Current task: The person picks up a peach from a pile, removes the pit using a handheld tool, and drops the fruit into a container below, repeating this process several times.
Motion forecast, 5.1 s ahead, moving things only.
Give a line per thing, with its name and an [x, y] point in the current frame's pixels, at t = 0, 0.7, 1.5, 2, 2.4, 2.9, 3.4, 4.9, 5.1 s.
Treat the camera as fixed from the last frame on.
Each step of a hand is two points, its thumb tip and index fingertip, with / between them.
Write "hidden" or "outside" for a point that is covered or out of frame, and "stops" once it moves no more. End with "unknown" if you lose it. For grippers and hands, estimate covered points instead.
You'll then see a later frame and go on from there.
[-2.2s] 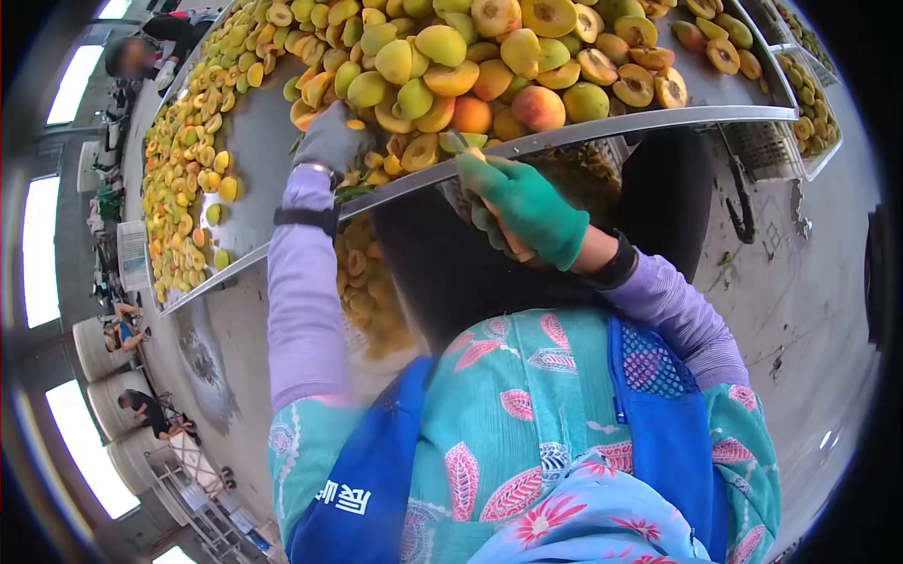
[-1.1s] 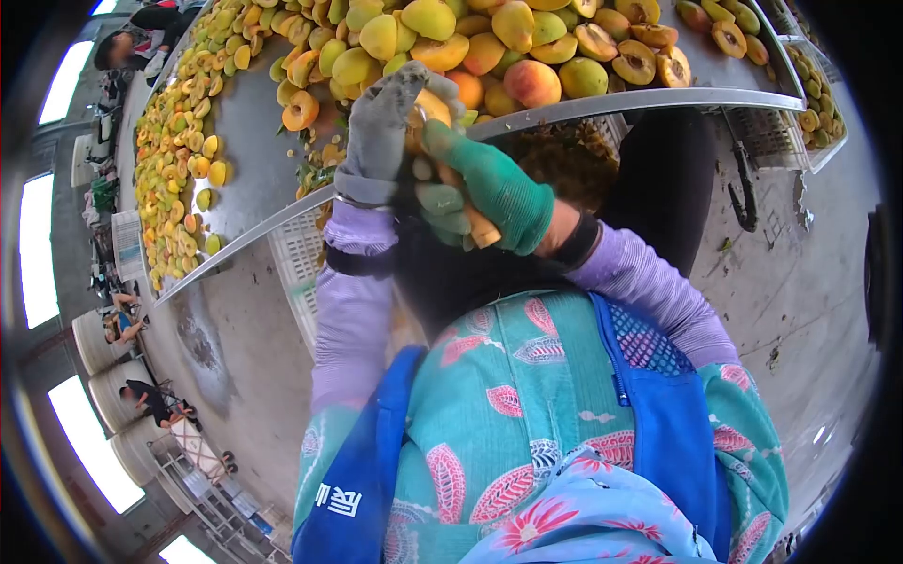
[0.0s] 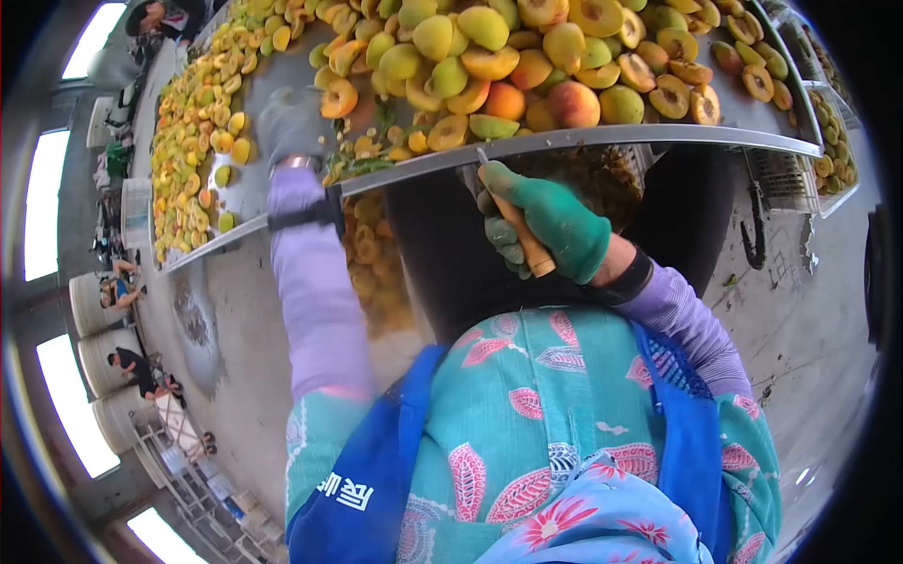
wooden-handled pitting tool: [516, 219] [502, 192] [520, 214] [496, 238] [532, 207] [499, 177] [498, 176] [508, 195] [527, 199]
orange peach half: [337, 99] [456, 126] [508, 128] [445, 161] hidden hidden hidden hidden hidden
yellow-green peach half: [399, 61] [399, 61] [399, 61] [399, 61] [399, 61] [440, 101] [453, 107] [486, 116] [496, 117]
left hand: [325, 119]/[315, 98] [432, 102]/[446, 89] [486, 93]/[507, 99] [384, 124]/[437, 115] [350, 124]/[332, 98] [392, 91]/[429, 70] [438, 96]/[449, 84] [485, 69]/[502, 90] [488, 75]/[506, 93]
right hand: [492, 162]/[488, 208] [466, 145]/[472, 153] [497, 146]/[491, 191] [468, 179]/[486, 229] [513, 157]/[506, 195] [452, 133]/[478, 147] [469, 128]/[473, 158] [488, 127]/[471, 171] [504, 127]/[488, 180]

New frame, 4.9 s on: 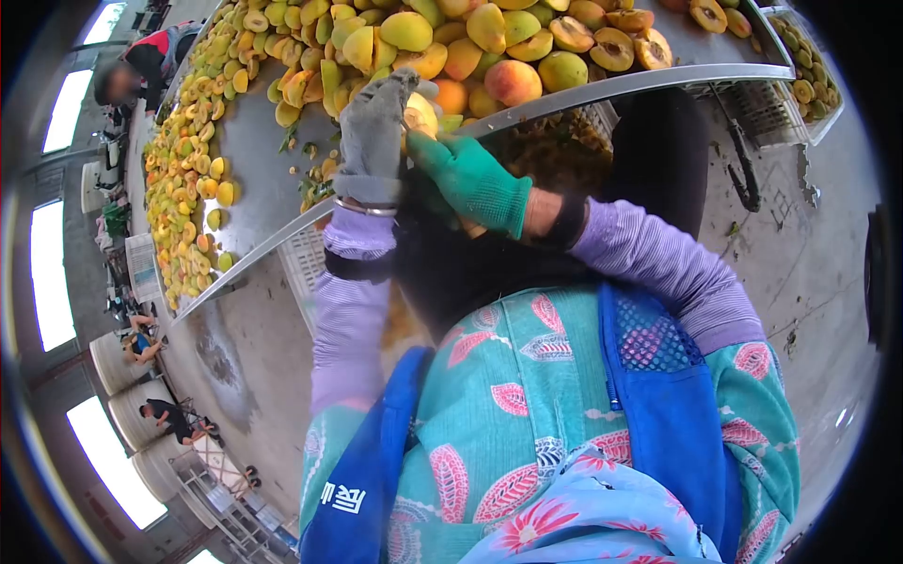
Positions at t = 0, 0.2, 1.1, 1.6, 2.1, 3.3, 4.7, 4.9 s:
wooden-handled pitting tool: [449, 189] [461, 188] [461, 209] [458, 182] [438, 187] [471, 181] [458, 187] [457, 182]
yellow-green peach half: [418, 117] [429, 115] [326, 222] hidden hidden hidden hidden hidden
yellow peach half: hidden hidden [350, 106] [334, 131] [358, 147] [408, 134] [433, 103] [430, 98]
left hand: [403, 74]/[427, 88] [407, 79]/[431, 90] [324, 187]/[326, 178] [356, 130]/[341, 109] [374, 129]/[366, 109] [386, 121]/[405, 100] [410, 69]/[431, 79] [426, 68]/[446, 86]
right hand: [410, 129]/[411, 174] [422, 126]/[420, 179] [427, 155]/[435, 202] [400, 138]/[423, 152] [388, 163]/[413, 160] [435, 142]/[438, 150] [424, 123]/[427, 184] [430, 108]/[433, 166]

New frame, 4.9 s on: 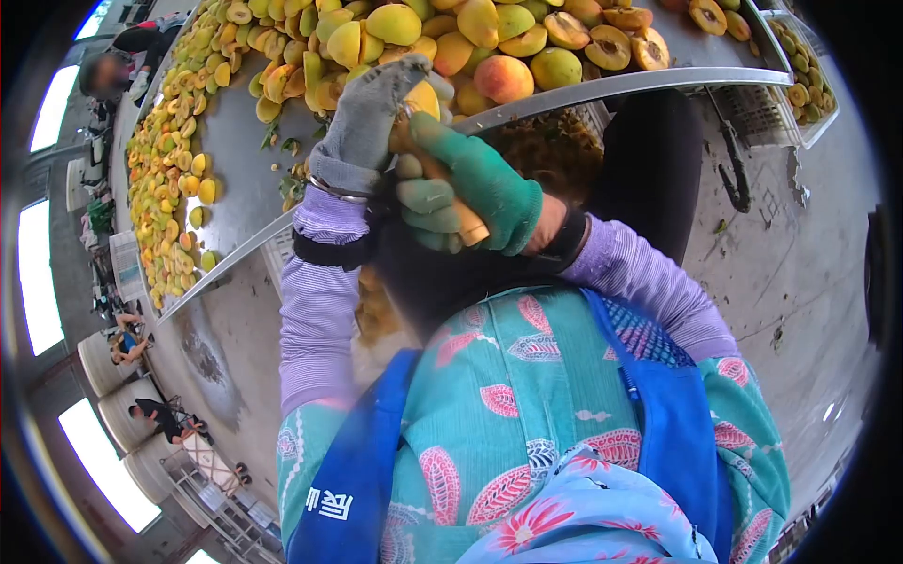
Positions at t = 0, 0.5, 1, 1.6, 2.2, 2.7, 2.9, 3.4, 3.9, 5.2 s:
wooden-handled pitting tool: [444, 188] [418, 209] [475, 158] [436, 180] [433, 193] [440, 215] [433, 196] [464, 186] [440, 198] [436, 186]
yellow peach half: [419, 103] [310, 177] hidden hidden hidden hidden hidden hidden hidden hidden
green peach half: [361, 87] [361, 87] [356, 88] [372, 131] [388, 133] [418, 146] [415, 119] [404, 142] [423, 116] hidden
left hand: [414, 64]/[434, 83] [288, 161]/[325, 142] [374, 107]/[371, 83] [343, 108]/[373, 88] [358, 113]/[378, 96] [428, 113]/[432, 107] [405, 87]/[420, 92] [406, 114]/[418, 100] [419, 72]/[443, 89] [333, 124]/[357, 107]
right hand: [417, 108]/[419, 171] [393, 152]/[405, 208] [445, 99]/[450, 148] [397, 155]/[422, 154] [393, 163]/[402, 176] [409, 145]/[411, 199] [409, 126]/[406, 182] [413, 150]/[423, 178] [405, 137]/[405, 173] [391, 152]/[419, 146]

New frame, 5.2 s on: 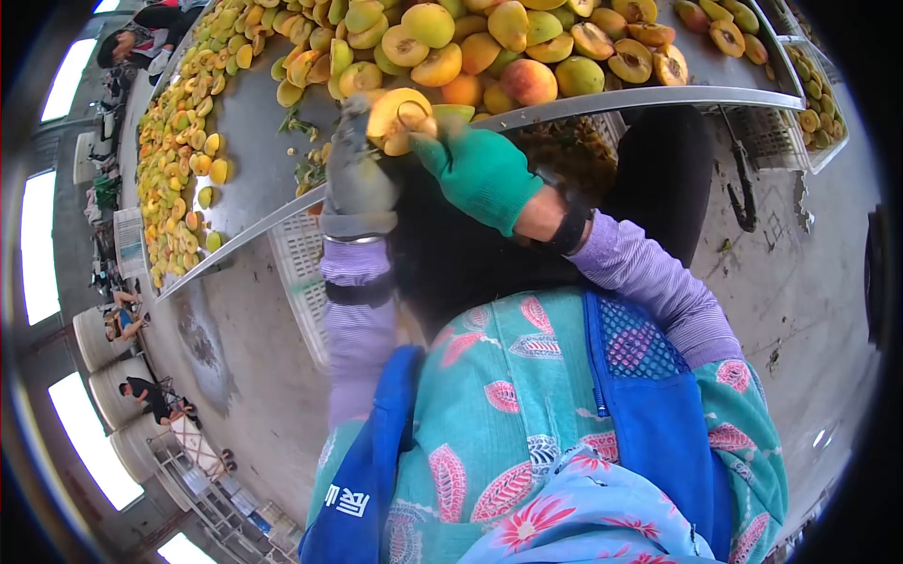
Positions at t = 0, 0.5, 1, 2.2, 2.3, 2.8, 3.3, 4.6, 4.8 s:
wooden-handled pitting tool: [459, 179] [469, 180] [462, 195] [469, 171] [463, 178] [468, 186] [474, 207] [462, 181] [457, 194]
orange-yellow peach half: [399, 120] [424, 108] [439, 108] hidden hidden hidden hidden hidden hidden
yellow peach half: hidden hidden hidden [423, 106] [428, 109] [441, 104] [344, 171] hidden hidden
yellow peach half: hidden hidden hidden hidden hidden hidden [359, 81] [425, 112] [431, 119]
left hand: [361, 110]/[385, 95] [395, 81]/[409, 74] [410, 76]/[433, 73] [398, 84]/[409, 70] [396, 86]/[408, 70] [420, 67]/[452, 83] [316, 147]/[349, 135] [392, 86]/[421, 85] [401, 79]/[428, 89]
right hand: [418, 142]/[444, 139] [429, 146]/[462, 141] [423, 132]/[422, 181] [428, 134]/[446, 133] [427, 137]/[442, 136] [438, 119]/[436, 162] [449, 143]/[449, 196] [422, 140]/[434, 151] [430, 129]/[424, 166]

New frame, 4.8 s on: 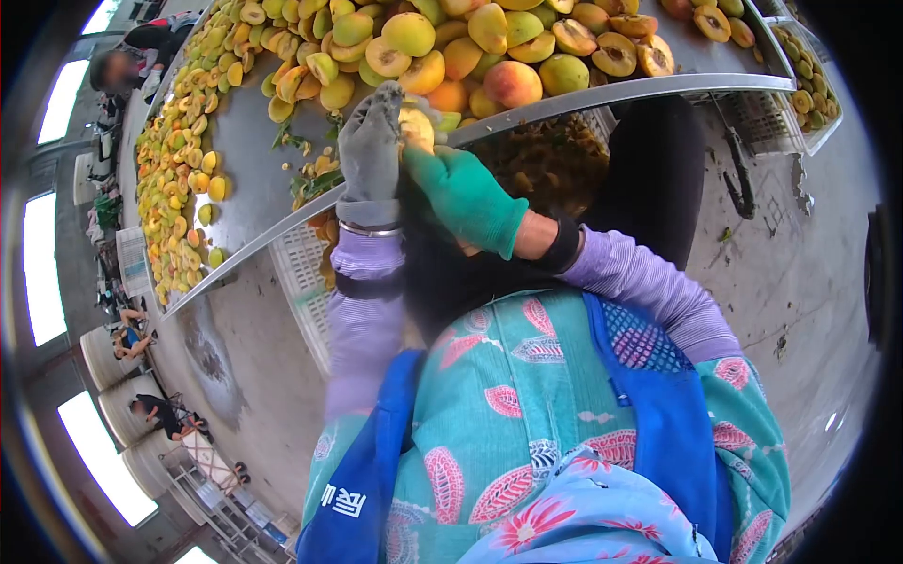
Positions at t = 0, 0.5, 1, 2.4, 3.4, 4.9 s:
wooden-handled pitting tool: [444, 202] [454, 187] [471, 175] [446, 175] [496, 210] [456, 197]
yellow peach half: [415, 128] [431, 109] [435, 103] hidden hidden hidden
yellow peach half: hidden hidden hidden hidden [374, 73] [437, 108]
left hand: [383, 91]/[410, 99] [433, 79]/[432, 73] [433, 73]/[454, 83] [352, 84]/[379, 79] [327, 120]/[323, 126] [420, 73]/[446, 88]
right hand: [413, 139]/[411, 175] [418, 121]/[421, 170] [429, 115]/[428, 160] [393, 140]/[417, 142] [469, 155]/[466, 191] [422, 127]/[427, 175]

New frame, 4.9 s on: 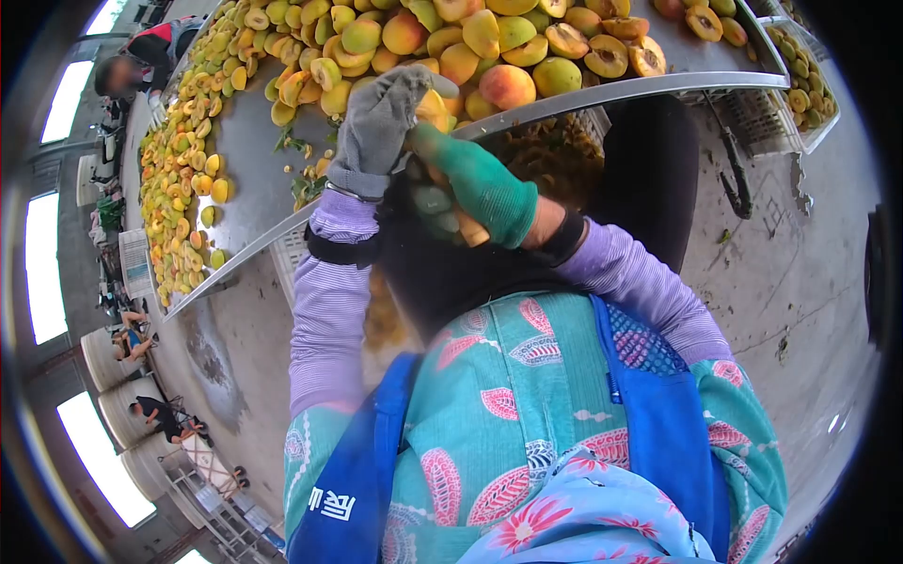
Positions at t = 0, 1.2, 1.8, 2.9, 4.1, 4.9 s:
wooden-handled pitting tool: [449, 193] [465, 164] [457, 170] [497, 193] [449, 187] [512, 159]
yellow-green peach half: hidden hidden [367, 84] [366, 90] [429, 102] hidden
green peach half: hidden [481, 100] [481, 100] [481, 100] [481, 100] [438, 94]
left hand: [416, 76]/[440, 90] [398, 79]/[414, 75] [417, 60]/[447, 69] [367, 99]/[343, 98] [409, 73]/[438, 86] [449, 103]/[425, 91]
right hand: [416, 126]/[420, 172] [422, 131]/[449, 133] [430, 110]/[429, 149] [475, 144]/[473, 178] [415, 120]/[415, 164] [495, 107]/[490, 142]

